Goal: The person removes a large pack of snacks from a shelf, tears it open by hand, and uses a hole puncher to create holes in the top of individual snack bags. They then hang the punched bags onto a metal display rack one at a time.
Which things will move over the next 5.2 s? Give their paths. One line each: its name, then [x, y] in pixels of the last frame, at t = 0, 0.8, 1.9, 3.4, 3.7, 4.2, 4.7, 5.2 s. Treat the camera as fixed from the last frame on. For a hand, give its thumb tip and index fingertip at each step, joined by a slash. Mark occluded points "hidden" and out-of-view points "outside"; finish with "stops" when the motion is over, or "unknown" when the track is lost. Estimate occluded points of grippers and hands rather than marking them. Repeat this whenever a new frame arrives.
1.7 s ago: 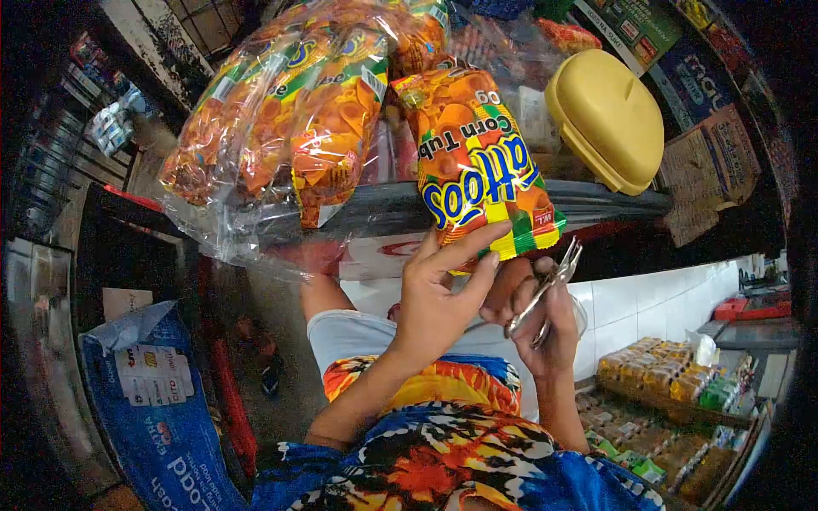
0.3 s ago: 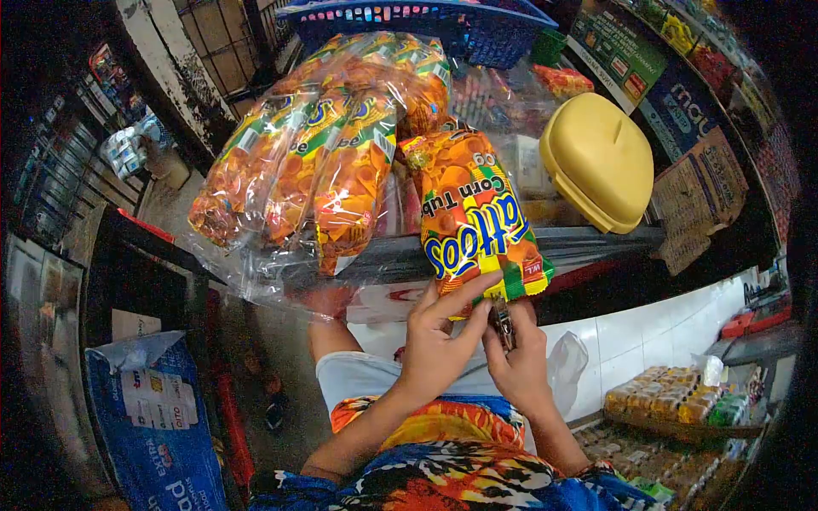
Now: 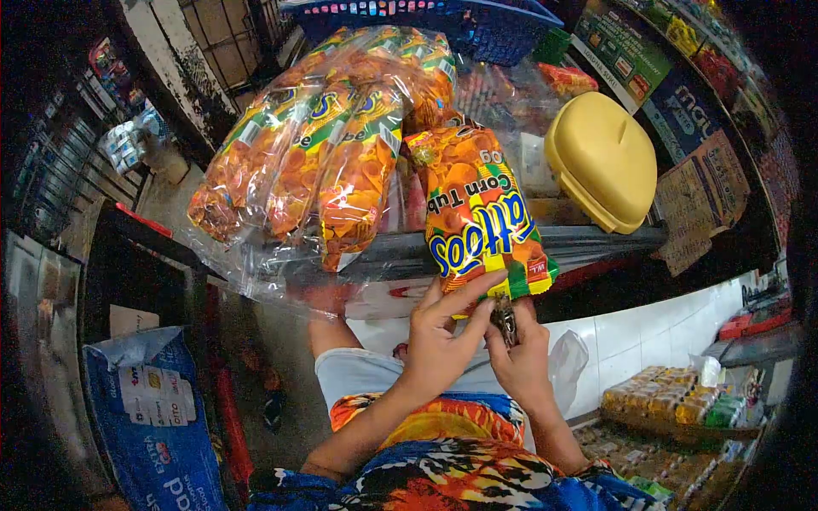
right hand: [484, 324]/[495, 312] [485, 323]/[494, 315] [485, 321]/[496, 317] [485, 321]/[490, 323] [484, 321]/[492, 328] [482, 323]/[485, 327] [490, 324]/[493, 324] [488, 321]/[493, 328]

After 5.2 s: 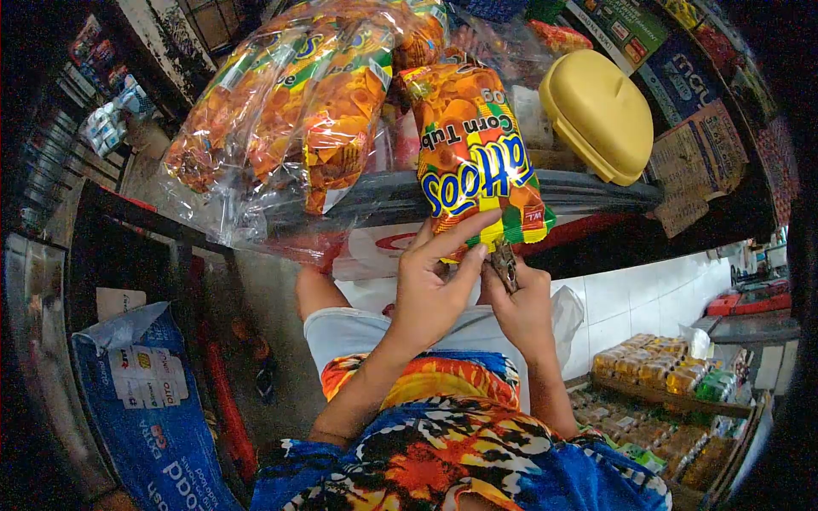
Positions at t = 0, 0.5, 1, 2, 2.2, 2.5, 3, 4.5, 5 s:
metal hole puncher: [505, 267] [505, 265] [504, 266] [498, 270] [527, 268] [564, 253] [567, 252] [522, 263] [563, 242]
orange Tattoos corn snack bag: [474, 157] [474, 156] [472, 156] [470, 156] [470, 158] [476, 163] [480, 168] [549, 119] [549, 119]
orange Tattoos corn snack bag: [344, 119] [344, 119] [344, 119] [344, 119] [344, 119] [344, 119] [344, 119] [333, 112] [462, 189]
left hand: [481, 250]/[488, 214] [480, 249]/[487, 213] [480, 249]/[487, 213] [477, 246]/[483, 213] [472, 250]/[483, 216] [480, 252]/[485, 219] [483, 258]/[483, 218] [303, 185]/[281, 157] [417, 311]/[435, 290]
right hand: [484, 269]/[489, 276] [484, 266]/[489, 276] [484, 268]/[488, 276] [479, 270]/[484, 268] [499, 271]/[500, 269] [521, 253]/[512, 245] [512, 256]/[516, 246] [476, 282]/[470, 277] [587, 233]/[535, 214]

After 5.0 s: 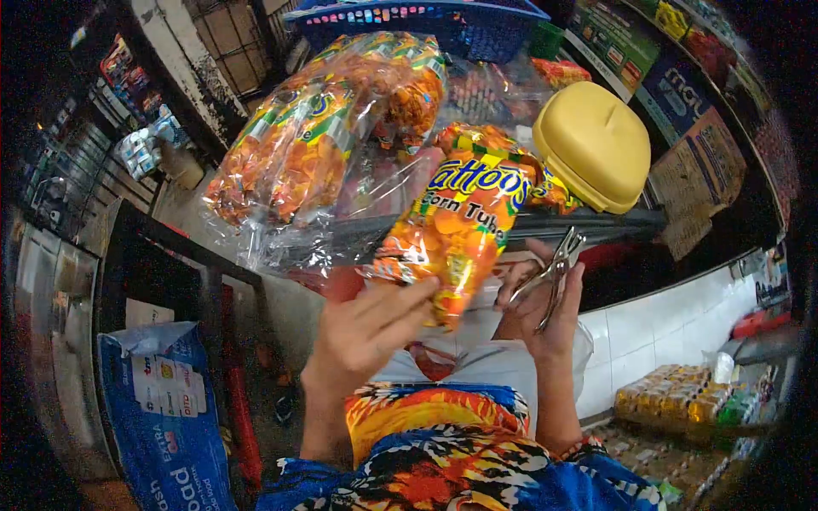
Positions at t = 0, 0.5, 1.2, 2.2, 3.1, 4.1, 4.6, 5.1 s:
metal hole puncher: [552, 272] [589, 253] [589, 270] [538, 266] [488, 323] [476, 297] stops
orange Tattoos corn snack bag: [458, 227] [470, 289] [460, 224] [438, 196] [433, 197] [427, 188] [430, 191] [432, 194]
left hand: [408, 331]/[421, 313] [392, 343]/[400, 330] [494, 311]/[484, 247] [426, 269]/[419, 216] [447, 285]/[450, 248] [446, 288]/[448, 248] unknown
right hand: [575, 262]/[525, 248] [550, 268]/[543, 259] [541, 262]/[546, 255] [486, 261]/[486, 245] [471, 337]/[475, 325] [459, 302]/[468, 299] stops

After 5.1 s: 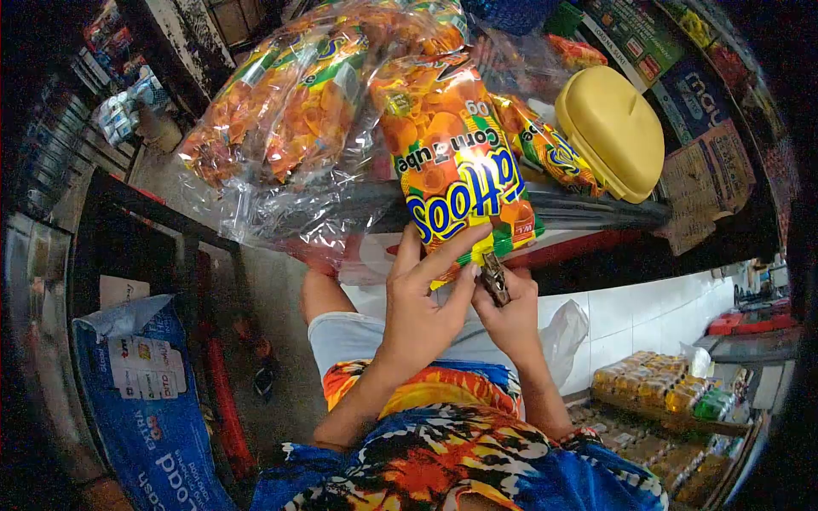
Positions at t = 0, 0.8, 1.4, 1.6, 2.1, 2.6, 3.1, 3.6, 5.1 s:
metal hole puncher: [493, 280] [497, 278] [496, 276] [496, 275] [499, 278] [503, 280] [504, 278] [503, 275] [505, 295]
right hand: [472, 283]/[476, 280] [472, 285]/[470, 279] [472, 282]/[473, 280] [471, 282]/[472, 277] [475, 281]/[475, 282] [479, 282]/[475, 282] [483, 285]/[474, 288] [480, 283]/[474, 294] [481, 296]/[489, 290]

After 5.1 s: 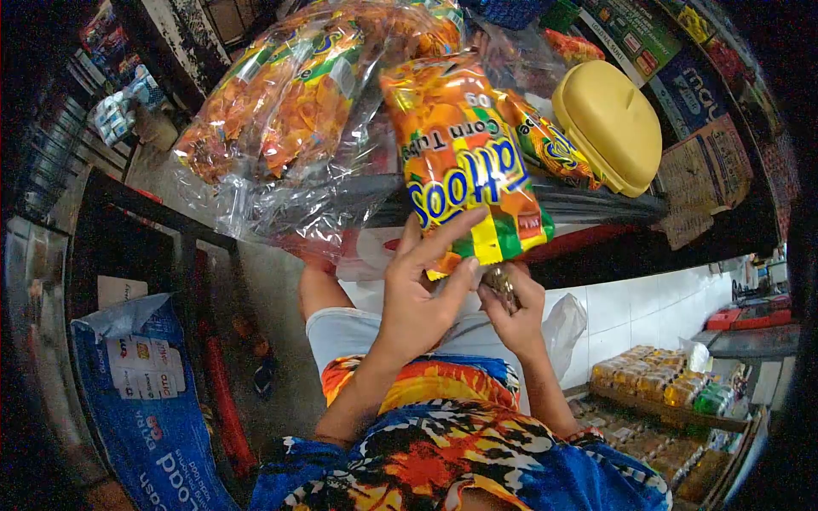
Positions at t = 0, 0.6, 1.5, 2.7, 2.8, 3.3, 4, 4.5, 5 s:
metal hole puncher: [502, 289] [543, 234] [553, 232] [535, 235] [528, 240] [555, 220] [556, 186] [511, 196] [535, 192]
orange Tattoos corn snack bag: [463, 161] [447, 162] [452, 170] [529, 65] stops
orange Tattoos corn snack bag: [309, 102] [309, 102] [309, 102] [326, 92] [334, 92] [441, 142] [462, 128] [449, 135] [455, 135]
left hand: [466, 265]/[474, 215] [456, 259]/[454, 209] [466, 264]/[469, 208] [316, 150]/[295, 80] [319, 163]/[305, 96] [425, 237]/[477, 195] [375, 198]/[396, 141] [370, 203]/[398, 158] [373, 201]/[398, 160]
right hand: [478, 290]/[487, 284] [492, 251]/[490, 228] [505, 256]/[498, 215] [498, 261]/[490, 248] [495, 262]/[486, 249] [503, 240]/[500, 227] [511, 195]/[509, 176] [496, 224]/[490, 185] [515, 231]/[495, 181]

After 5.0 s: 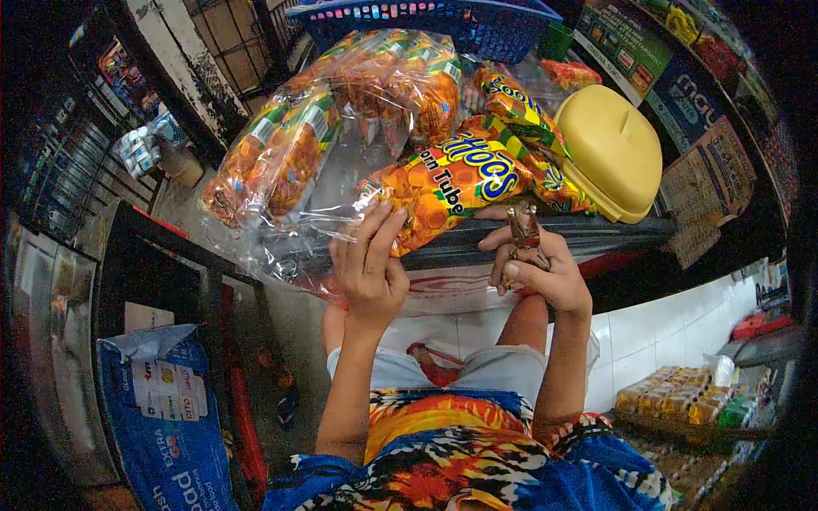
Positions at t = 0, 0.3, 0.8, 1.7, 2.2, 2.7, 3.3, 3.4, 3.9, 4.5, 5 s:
right hand: [506, 271]/[487, 225] [505, 270]/[486, 227] [504, 268]/[486, 234] [503, 270]/[486, 233] [501, 270]/[486, 224] [500, 271]/[485, 219] [502, 268]/[487, 220] [503, 268]/[488, 220] [502, 268]/[489, 216] [504, 266]/[488, 238] [502, 271]/[486, 245]

